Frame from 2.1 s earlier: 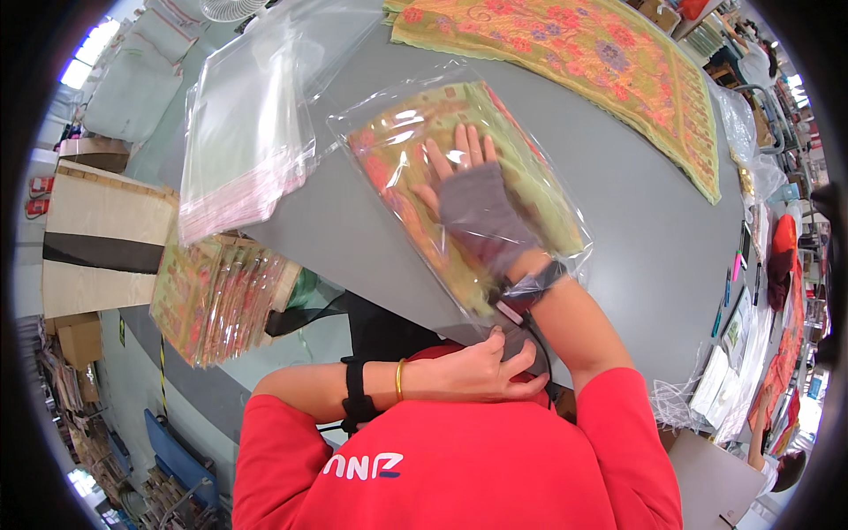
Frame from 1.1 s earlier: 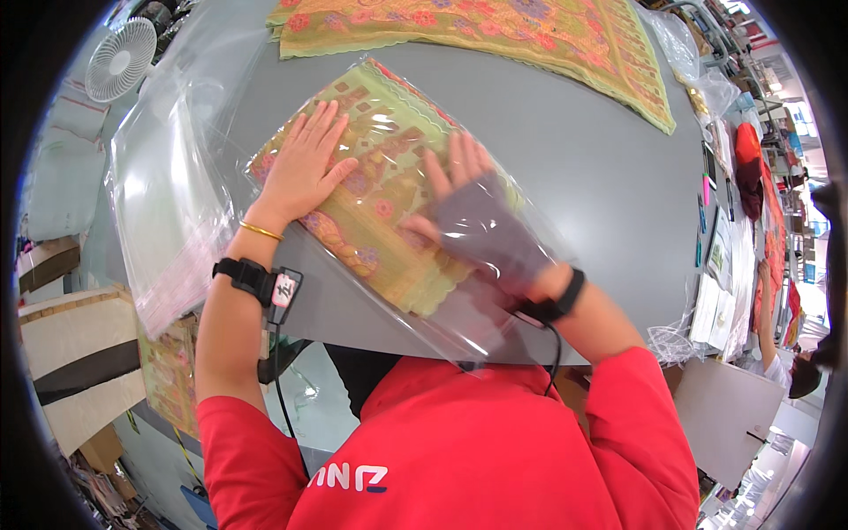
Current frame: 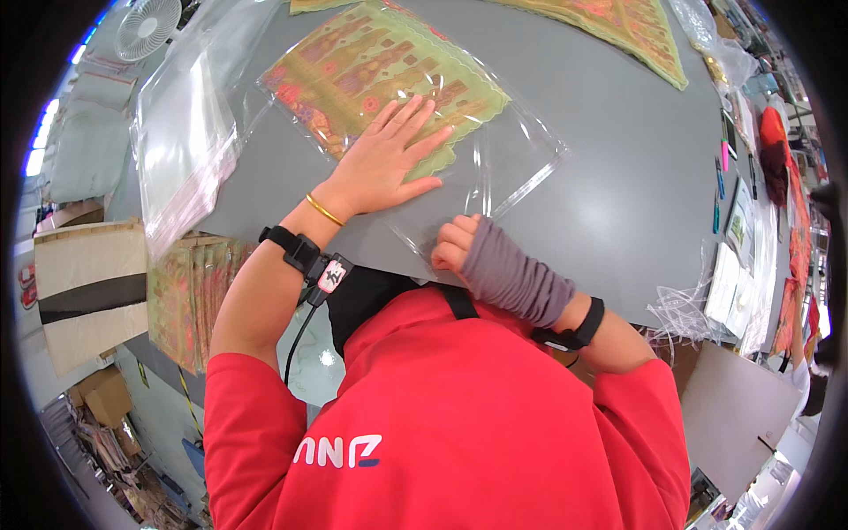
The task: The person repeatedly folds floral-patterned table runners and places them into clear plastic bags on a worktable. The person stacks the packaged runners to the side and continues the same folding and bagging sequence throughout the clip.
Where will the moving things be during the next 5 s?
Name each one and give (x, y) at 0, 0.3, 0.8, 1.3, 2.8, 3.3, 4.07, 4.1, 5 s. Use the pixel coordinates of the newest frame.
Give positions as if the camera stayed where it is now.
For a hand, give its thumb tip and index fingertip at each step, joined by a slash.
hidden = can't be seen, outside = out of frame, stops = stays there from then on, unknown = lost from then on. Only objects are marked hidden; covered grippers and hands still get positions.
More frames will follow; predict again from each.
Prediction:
floral table runner: (384, 86) (379, 89) (383, 105) (380, 113) (310, 196) (272, 295) (295, 342) (295, 342) (181, 323)
clear plastic bag: (411, 119) (404, 127) (392, 131) (381, 117) (308, 199) (269, 299) (294, 343) (294, 343) (181, 323)
thin adhesive backing strip: (510, 201) (551, 240) hidden hidden hidden hidden hidden hidden hidden
left hand: (438, 180)/(450, 128) (423, 194)/(440, 140) (366, 299)/(382, 219) (339, 222)/(333, 225) (333, 206)/(331, 193) (247, 350)/(246, 327) (286, 387)/(286, 374) (287, 387)/(286, 374) (178, 383)/(178, 377)
right hand: (451, 267)/(447, 262) (617, 281)/(604, 272) (555, 192)/(529, 173) (510, 146)/(518, 151) (301, 197)/(283, 177) (287, 181)/(277, 176) (296, 230)/(288, 222) (296, 231)/(288, 223) (154, 273)/(151, 254)

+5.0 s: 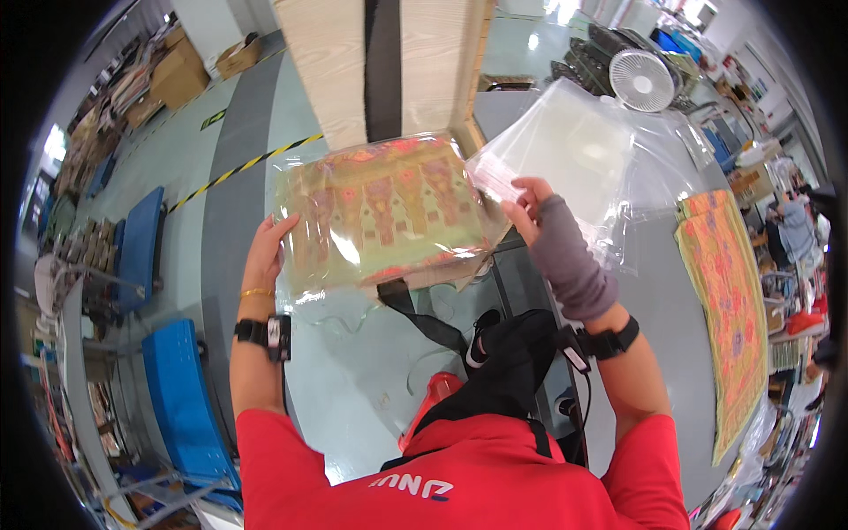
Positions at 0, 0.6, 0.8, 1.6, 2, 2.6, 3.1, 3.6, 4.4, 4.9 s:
floral table runner: (384, 212) (390, 188) stops
clear plastic bag: (384, 212) (390, 188) stops
floral table runner: (726, 311) (726, 311) (726, 311) (737, 335) (736, 334) (686, 357) (626, 376) (602, 386) (632, 343) (632, 312)
left hand: (294, 217)/(296, 212) (335, 168)/(319, 150) (498, 190)/(501, 183) (687, 188)/(682, 187) (666, 135)/(667, 134) (566, 206)/(581, 207) (577, 192)/(575, 194) (635, 227)/(627, 223) (588, 249)/(580, 237) (605, 205)/(603, 192)
right hand: (503, 208)/(511, 193) (641, 427)/(649, 423) (655, 424)/(674, 417) (670, 431)/(696, 420) (711, 412)/(715, 410) outside outside (663, 518)/(657, 514) (640, 229)/(638, 206) (659, 187)/(657, 185)

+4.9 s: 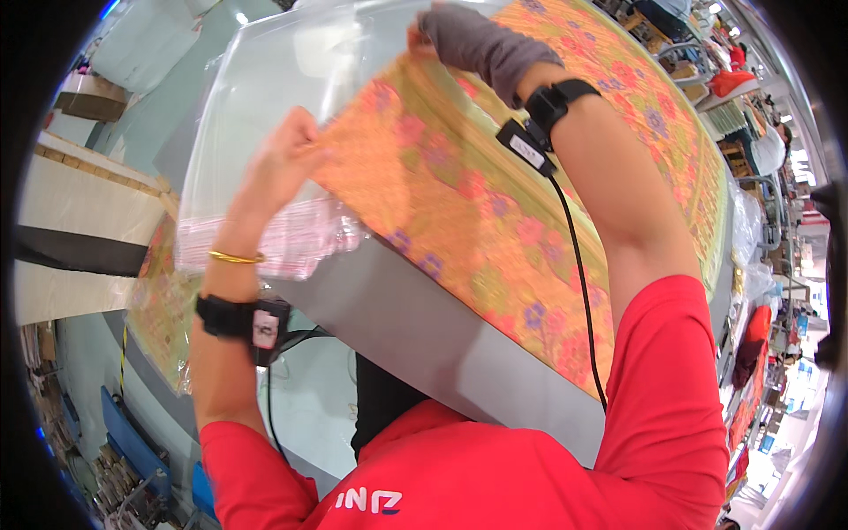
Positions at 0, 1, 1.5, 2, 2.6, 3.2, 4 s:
floral table runner: (484, 219) (591, 304) (580, 289) (533, 276) (513, 300) (521, 372) (532, 343)
left hand: (327, 144)/(309, 135) (602, 384)/(607, 373) (520, 366)/(524, 347) (408, 253)/(389, 255) (437, 392)/(440, 391) (403, 417)/(414, 410) (516, 323)/(533, 278)
right hand: (419, 42)/(416, 41) (655, 277)/(655, 275) (673, 252)/(673, 238) (523, 146)/(513, 134) (609, 284)/(605, 284) (589, 406)/(588, 400) (591, 385)/(606, 339)

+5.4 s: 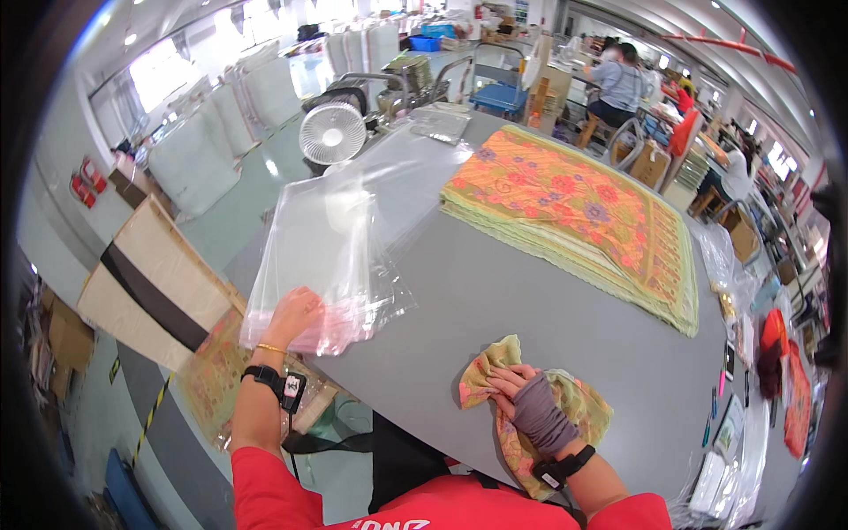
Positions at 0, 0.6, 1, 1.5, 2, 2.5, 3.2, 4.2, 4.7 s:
floral table runner: (537, 411) (531, 417) (544, 426) (565, 442) (498, 349) (490, 353) (481, 348) (488, 347) (497, 347)
clear plastic bag: (315, 258) (326, 260) (390, 255) (528, 375) (499, 341) (503, 361) (495, 346) (500, 350) (516, 351)
left hand: (320, 313)/(319, 311) (317, 306)/(325, 295) (412, 312)/(424, 295) (539, 421)/(550, 389) (513, 494)/(550, 465) (517, 493)/(556, 484) (510, 492)/(549, 490) (476, 266)/(484, 253) (486, 305)/(492, 273)
right hand: (497, 395)/(493, 379) (485, 394)/(483, 380) (506, 402)/(498, 392) (506, 421)/(508, 401) (453, 332)/(466, 303) (450, 348)/(454, 320) (459, 307)/(480, 276) (448, 302)/(470, 267) (514, 409)/(539, 361)

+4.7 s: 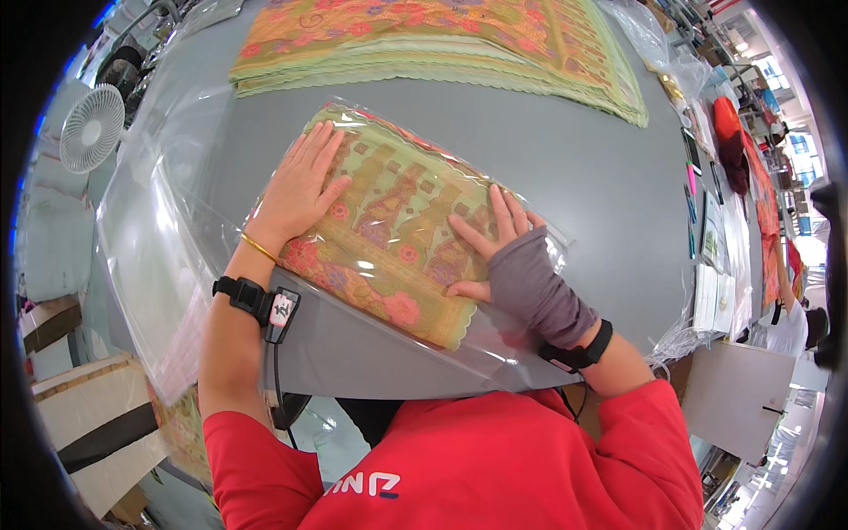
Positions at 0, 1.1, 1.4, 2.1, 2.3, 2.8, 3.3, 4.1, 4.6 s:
floral table runner: (391, 225) (394, 243) (390, 231) (379, 217) (379, 220) (373, 243) (371, 253) (364, 296) (276, 431)
clear plastic bag: (411, 241) (418, 261) (409, 256) (405, 247) (407, 248) (392, 272) (376, 260) (364, 296) (276, 431)
left hand: (349, 177)/(339, 130) (395, 240)/(387, 189) (376, 241)/(393, 193) (435, 303)/(447, 256) (435, 302)/(448, 254) (404, 368)/(417, 312) (362, 384)/(360, 382) (312, 394)/(305, 390) (262, 461)/(245, 447)
right hand: (453, 292)/(456, 217) (481, 287)/(482, 229) (492, 313)/(502, 253) (470, 373)/(457, 375) (450, 371)/(451, 368) (692, 322)/(692, 307) (521, 276)/(521, 274) (441, 261)/(422, 215) (337, 296)/(330, 290)

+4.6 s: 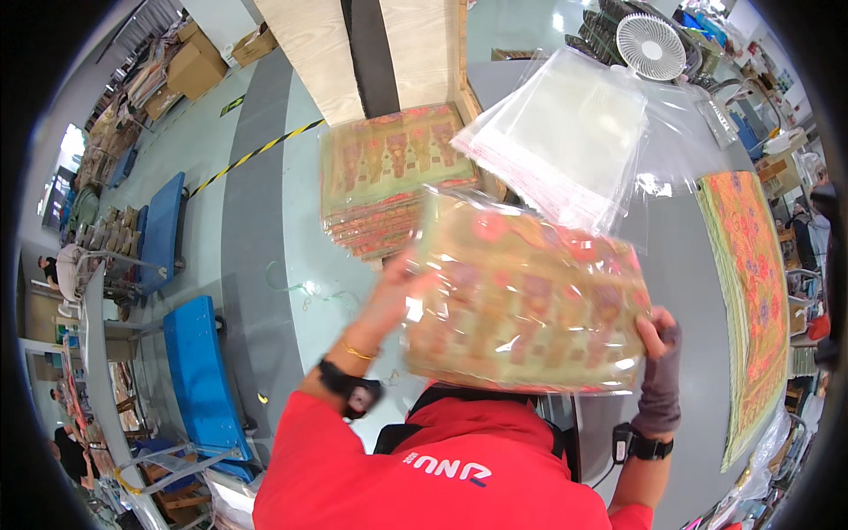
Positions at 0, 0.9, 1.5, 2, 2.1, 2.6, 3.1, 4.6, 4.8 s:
floral table runner: (527, 298) (377, 166) (422, 150) (422, 150) (422, 150) (422, 150) hidden hidden hidden
clear plastic bag: (527, 298) (377, 166) (422, 150) (422, 150) (422, 150) (422, 150) hidden hidden hidden
floral table runner: (753, 291) (753, 291) (753, 291) (749, 289) (750, 290) (749, 283) (755, 305) (696, 369) (704, 367)
left hand: (439, 272)/(444, 248) (324, 159)/(313, 149) (679, 170)/(672, 168) (678, 157)/(673, 155) (678, 153)/(673, 151) (665, 164)/(665, 160) (694, 127)/(693, 128) (568, 89)/(575, 95) (588, 66)/(595, 74)
right hand: (636, 327)/(635, 320) (662, 383)/(661, 386) (679, 422)/(679, 430) (683, 408)/(686, 415) (687, 390)/(690, 398) (689, 350)/(693, 359) (714, 268)/(733, 262) (636, 509)/(643, 508) (632, 507)/(645, 508)

